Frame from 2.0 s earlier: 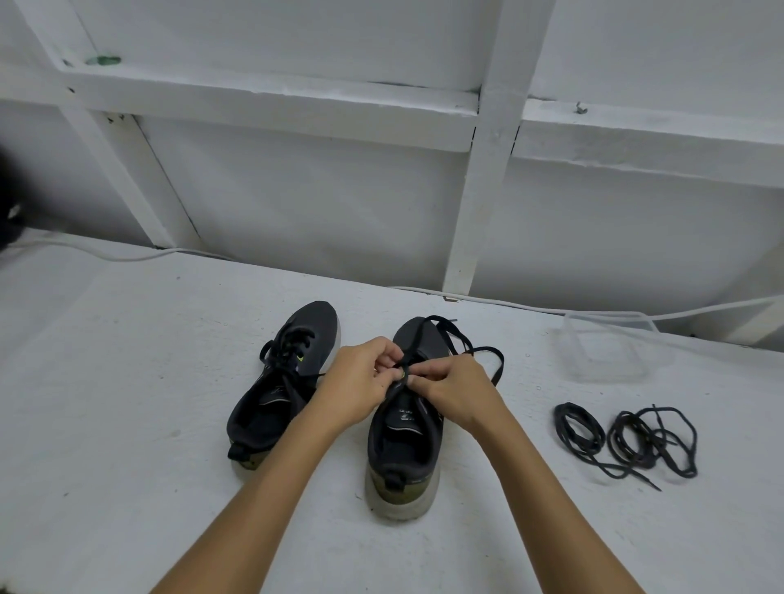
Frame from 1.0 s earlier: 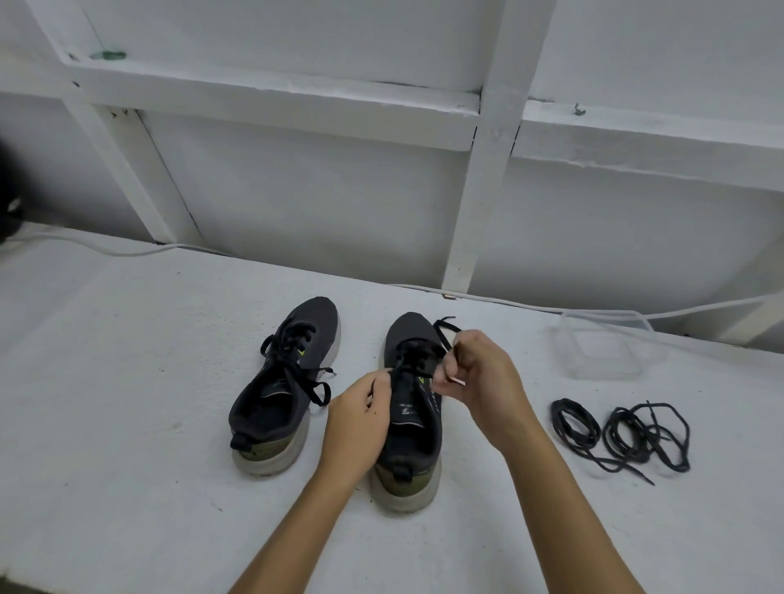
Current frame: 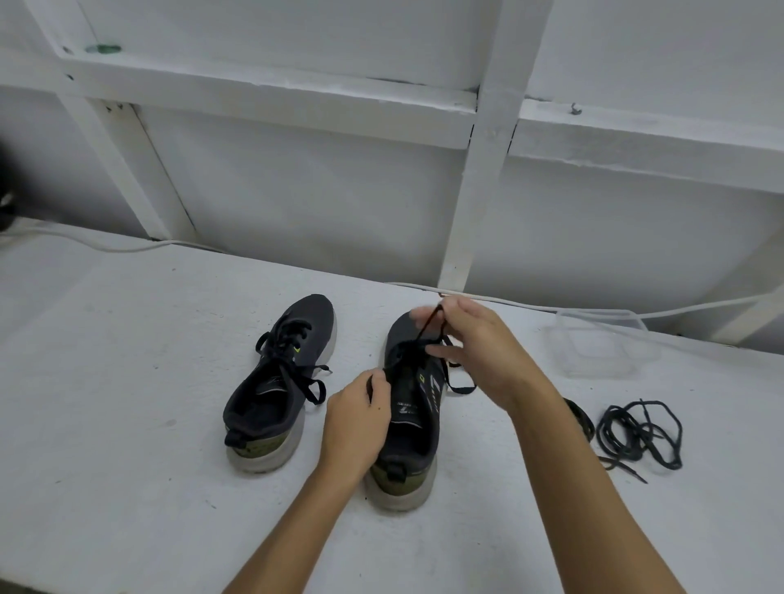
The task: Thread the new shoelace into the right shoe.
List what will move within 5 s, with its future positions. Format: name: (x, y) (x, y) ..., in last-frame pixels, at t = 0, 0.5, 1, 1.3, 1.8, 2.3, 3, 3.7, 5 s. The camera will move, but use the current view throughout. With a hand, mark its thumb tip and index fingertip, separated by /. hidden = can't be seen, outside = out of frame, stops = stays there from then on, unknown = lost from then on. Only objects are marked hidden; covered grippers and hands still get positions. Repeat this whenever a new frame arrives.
flat black shoelace: (436, 340) (436, 340) (452, 334) (434, 340) (446, 336) (446, 344) (437, 338) (433, 351) (437, 340)
left hand: (376, 372)/(391, 399) (387, 374)/(394, 374) (381, 376)/(390, 390) (384, 374)/(392, 388) (379, 376)/(387, 392) (386, 371)/(392, 362) (391, 352)/(391, 346) (436, 354)/(439, 338) (412, 330)/(414, 331)
right hand: (439, 300)/(418, 321) (415, 365)/(416, 374) (486, 288)/(487, 295) (409, 358)/(415, 361) (473, 306)/(482, 312) (457, 319)/(450, 322) (437, 385)/(435, 370) (442, 335)/(439, 347) (447, 342)/(451, 367)

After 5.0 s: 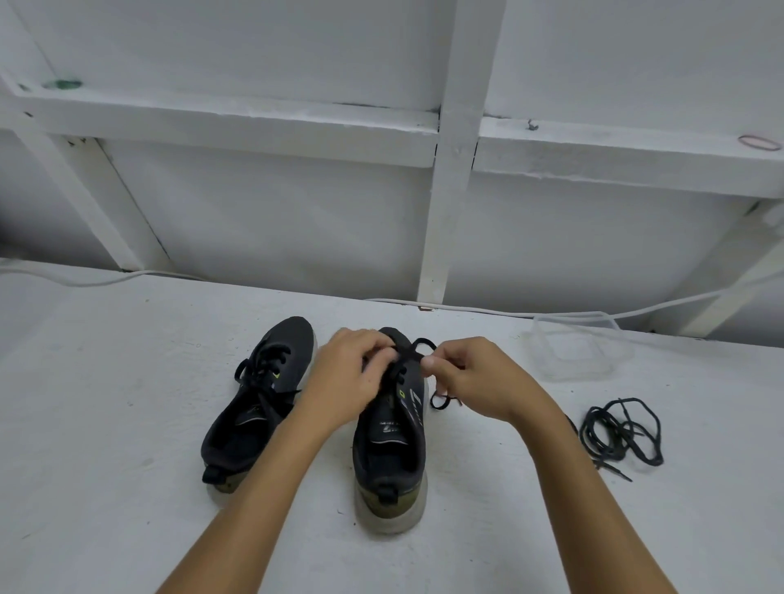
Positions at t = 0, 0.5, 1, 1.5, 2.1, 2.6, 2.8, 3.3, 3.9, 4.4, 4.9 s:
flat black shoelace: (415, 356) (399, 359) (415, 348) (407, 346) (408, 347) (405, 355) (410, 350) (416, 351) (404, 364) (391, 374) (402, 378)
left hand: (390, 348)/(393, 349) (308, 331)/(310, 330) (390, 387)/(394, 387) (399, 386)/(399, 376) (398, 387)/(399, 390) (343, 346)/(351, 354) (364, 365)/(364, 380) (390, 382)/(392, 391) (377, 398)/(362, 408) (347, 321)/(337, 351) (388, 381)/(374, 403)
right hand: (425, 357)/(431, 383) (461, 388)/(463, 406) (423, 387)/(417, 390) (415, 388)/(409, 386) (403, 391)/(405, 410) (416, 394)/(403, 391) (416, 372)/(410, 374) (414, 398)/(400, 430) (411, 397)/(392, 406) (412, 399)/(394, 405) (413, 396)/(401, 431)

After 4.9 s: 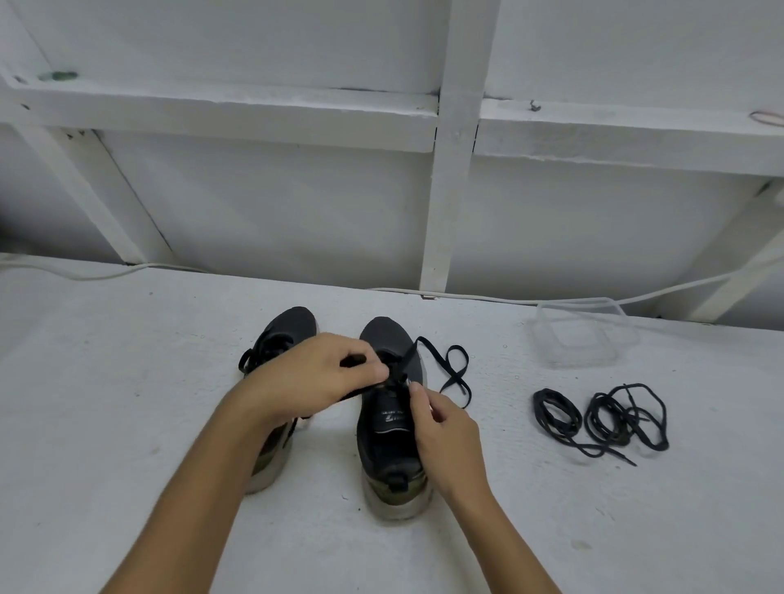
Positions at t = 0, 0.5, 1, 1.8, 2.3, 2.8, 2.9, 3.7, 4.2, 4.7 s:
flat black shoelace: (403, 365) (393, 354) (426, 359) (397, 325) (408, 319) (396, 360) (396, 359) (395, 358) (373, 343) (373, 339)
left hand: (389, 368)/(376, 389) (386, 322)/(387, 347) (402, 366)/(399, 363) (378, 291)/(380, 277) (396, 324)/(401, 312) (318, 336)/(315, 351) (324, 339)/(321, 353) (324, 343)/(320, 358) (348, 337)/(339, 355) (265, 312)/(274, 336)
right hand: (415, 383)/(403, 418) (390, 380)/(384, 362) (466, 332)/(448, 328) (419, 345)/(409, 340) (408, 321)/(393, 335) (475, 405)/(478, 429) (477, 398)/(484, 410) (498, 341)/(496, 359) (395, 334)/(387, 346) (430, 350)/(432, 333)

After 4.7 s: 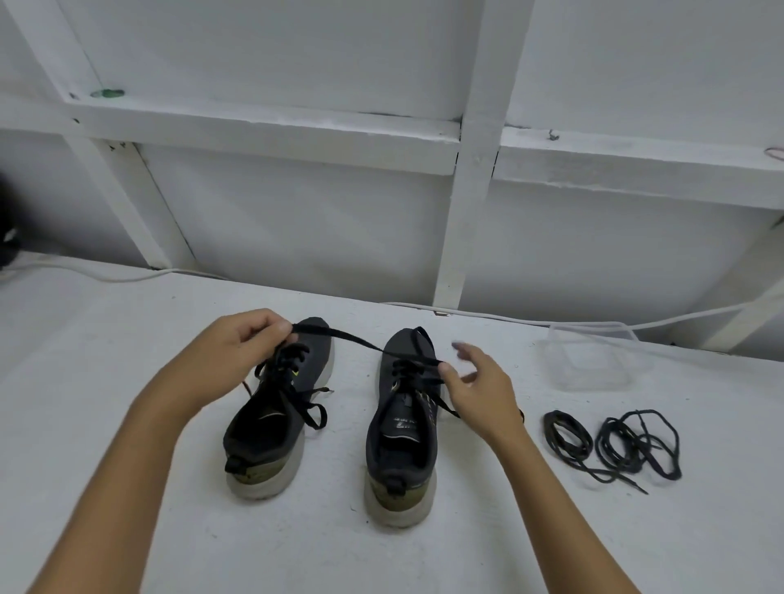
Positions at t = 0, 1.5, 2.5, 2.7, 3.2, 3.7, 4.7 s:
flat black shoelace: (390, 353) (402, 344) (415, 353) (416, 352) (414, 354) (414, 354) (412, 366)
left hand: (288, 322)/(295, 345) (363, 361)/(365, 362) (386, 391)/(386, 392) (386, 395)/(389, 399) (381, 397)/(396, 397) (381, 396)/(383, 418) (382, 396)/(389, 383)
right hand: (443, 366)/(445, 350) (420, 351)/(428, 368) (404, 389)/(392, 397) (400, 396)/(389, 394) (404, 392)/(401, 404) (402, 388)/(405, 397) (418, 403)/(410, 397)

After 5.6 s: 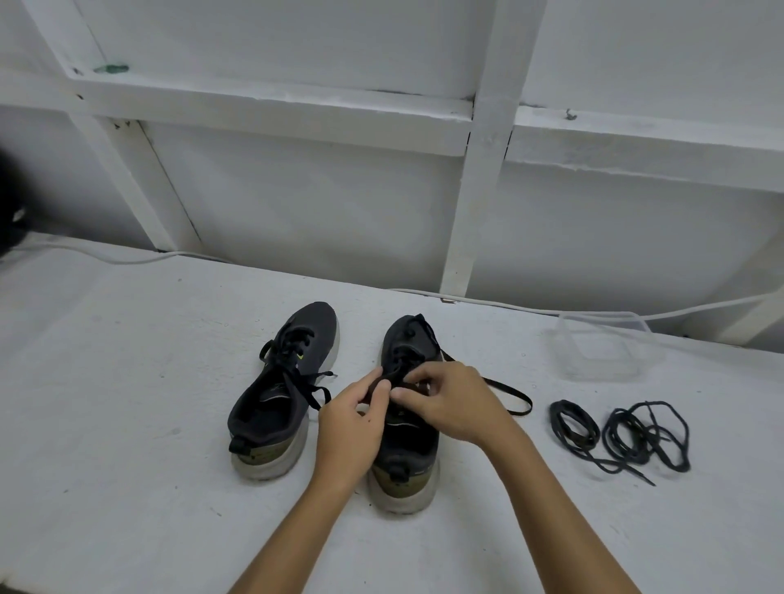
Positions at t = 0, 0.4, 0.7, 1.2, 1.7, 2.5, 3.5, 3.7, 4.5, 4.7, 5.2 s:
flat black shoelace: (414, 355) (436, 353) (405, 360) (436, 359) (408, 364) (423, 368) (441, 371) (446, 378) (411, 340) (415, 357) (443, 360)
left hand: (382, 382)/(387, 366) (378, 384)/(390, 373) (385, 384)/(384, 370) (379, 387)/(387, 393) (380, 385)/(391, 389) (391, 383)/(398, 372) (419, 369)/(421, 364) (415, 376)/(430, 372) (327, 323)/(325, 311) (339, 341)/(343, 334) (450, 364)/(452, 358)
right hand: (394, 383)/(400, 386) (492, 317)/(492, 325) (409, 368)/(413, 365) (463, 337)/(466, 354) (405, 380)/(401, 384) (439, 358)/(426, 375) (465, 334)/(450, 330) (474, 350)/(463, 345) (445, 393)/(430, 383) (438, 388)/(430, 380) (466, 352)/(463, 350)

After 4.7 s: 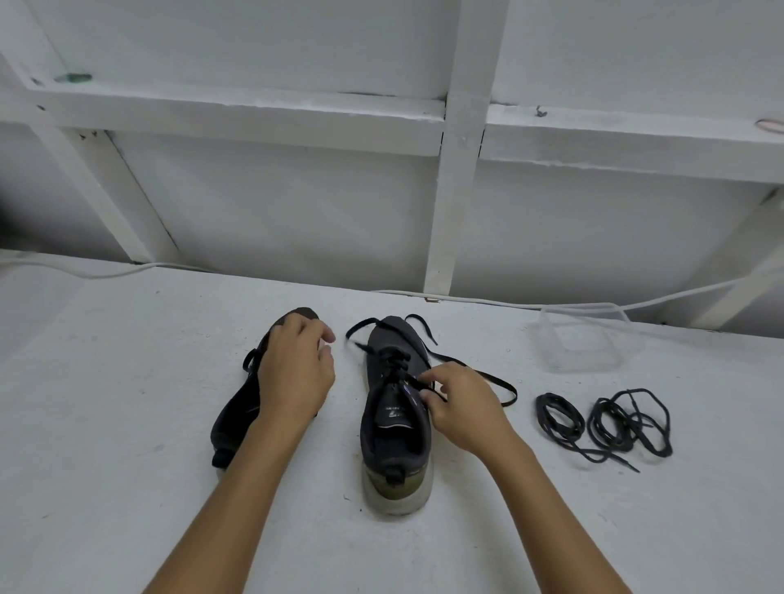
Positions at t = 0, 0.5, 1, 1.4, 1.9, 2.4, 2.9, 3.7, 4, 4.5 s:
flat black shoelace: (401, 359) (427, 361) (431, 356) (392, 335) (412, 342) (410, 339) (414, 343) (403, 345) stops
left hand: (323, 346)/(326, 339) (434, 364)/(436, 357) (422, 364)/(440, 339) (336, 323)/(338, 316) (391, 334)/(393, 340) (372, 343)/(375, 332) (408, 379)/(411, 387) (405, 379)/(412, 385) (404, 393)/(410, 383) (405, 389)/(406, 388)
right hand: (424, 389)/(416, 381) (449, 352)/(446, 349) (434, 355)/(440, 376) (445, 348)/(446, 370) (438, 350)/(431, 371) (464, 364)/(451, 371) (447, 386)/(438, 374) (423, 378)/(418, 373) (424, 381)/(418, 374) (420, 380)/(411, 376)

